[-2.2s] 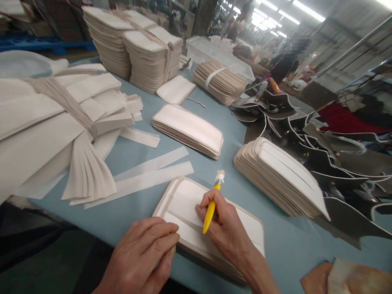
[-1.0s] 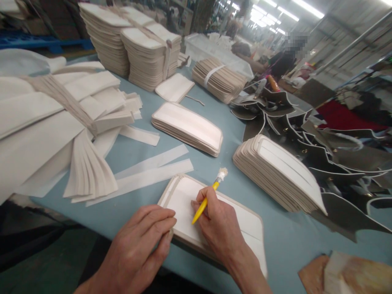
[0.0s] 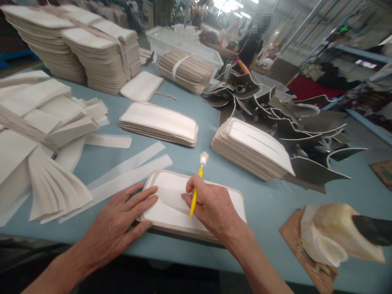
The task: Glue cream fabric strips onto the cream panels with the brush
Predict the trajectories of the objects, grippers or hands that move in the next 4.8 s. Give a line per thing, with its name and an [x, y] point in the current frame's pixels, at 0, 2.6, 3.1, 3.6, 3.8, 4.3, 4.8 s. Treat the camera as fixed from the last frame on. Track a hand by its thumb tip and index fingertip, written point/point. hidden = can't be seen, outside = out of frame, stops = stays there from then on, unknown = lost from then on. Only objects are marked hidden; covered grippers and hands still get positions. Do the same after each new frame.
yellow-handled glue brush: [197, 187] [273, 203] [244, 205] [233, 206] [246, 197] [244, 187] [213, 176]
cream fabric strip: [176, 198] [196, 203] stops
right hand: [189, 196]/[188, 192] [256, 198]/[257, 204] [229, 209]/[233, 212] [221, 210]/[223, 213] [231, 201]/[232, 204] [226, 189]/[227, 187] [204, 178]/[204, 175]

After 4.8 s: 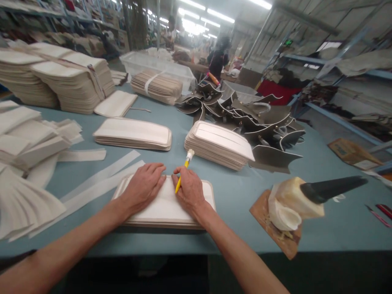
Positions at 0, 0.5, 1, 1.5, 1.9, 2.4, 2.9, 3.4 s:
yellow-handled glue brush: [183, 172] [192, 173] [197, 170] [167, 168] [210, 165] [198, 173] stops
left hand: [164, 176]/[166, 170] [163, 175]/[162, 167] [162, 175]/[162, 171] [156, 177]/[159, 172] [160, 174]/[160, 167] [185, 186]/[184, 169] [171, 192]/[167, 167] [130, 184]/[131, 171]
right hand: [175, 175]/[175, 173] [184, 176]/[185, 175] [189, 176]/[191, 174] [159, 171]/[160, 169] [203, 165]/[200, 166] [193, 176]/[189, 175] [194, 176]/[190, 177] [191, 178]/[189, 180]

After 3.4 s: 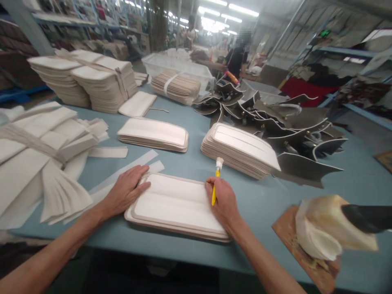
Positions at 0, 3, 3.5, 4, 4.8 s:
yellow-handled glue brush: [216, 181] hidden hidden [237, 206] [178, 169]
cream panel with beige edging: [178, 202] [154, 131] stops
cream fabric strip: [124, 171] [124, 171] [142, 162] [125, 164] [133, 168]
left hand: [148, 183]/[149, 170] [107, 156]/[104, 157] [143, 164]/[139, 160] [140, 155]/[135, 158] [129, 172]/[131, 172]

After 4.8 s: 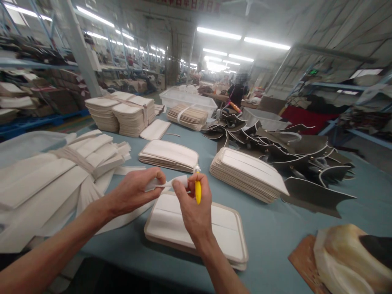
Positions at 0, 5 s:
yellow-handled glue brush: [198, 186] [327, 271]
cream fabric strip: [160, 184] [164, 244]
left hand: [157, 188]/[157, 187] [154, 249]/[162, 244]
right hand: [177, 182]/[188, 185] [329, 259]/[320, 262]

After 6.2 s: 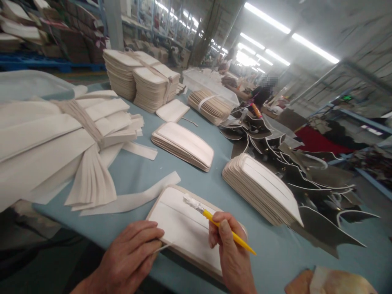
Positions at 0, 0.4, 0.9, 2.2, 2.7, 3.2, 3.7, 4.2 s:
yellow-handled glue brush: [217, 224] [205, 223] [188, 214] [287, 273] [191, 202] [249, 238] [288, 270] [203, 210]
cream fabric strip: [159, 249] [158, 250] [158, 247] hidden [164, 243] [165, 244] stops
right hand: [220, 217]/[210, 226] [199, 219]/[198, 222] [186, 209]/[184, 211] [278, 264]/[273, 265] [188, 203]/[185, 203] [248, 236]/[243, 238] [283, 263]/[278, 265] [197, 201]/[198, 210]

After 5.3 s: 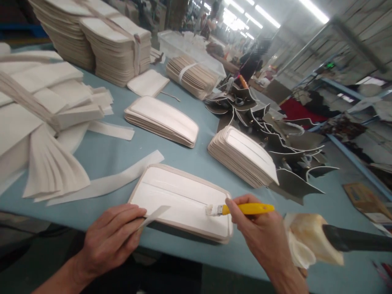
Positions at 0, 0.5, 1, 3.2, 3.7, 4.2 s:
yellow-handled glue brush: [239, 209] [171, 190] [174, 180] [234, 205] [260, 225] [219, 220]
cream fabric strip: [149, 220] [150, 221] [144, 223] hidden [137, 216] [146, 242]
right hand: [225, 198]/[230, 210] [158, 183]/[165, 192] [160, 174]/[165, 182] [231, 194]/[228, 205] [265, 216]/[248, 214] [192, 222]/[196, 216]

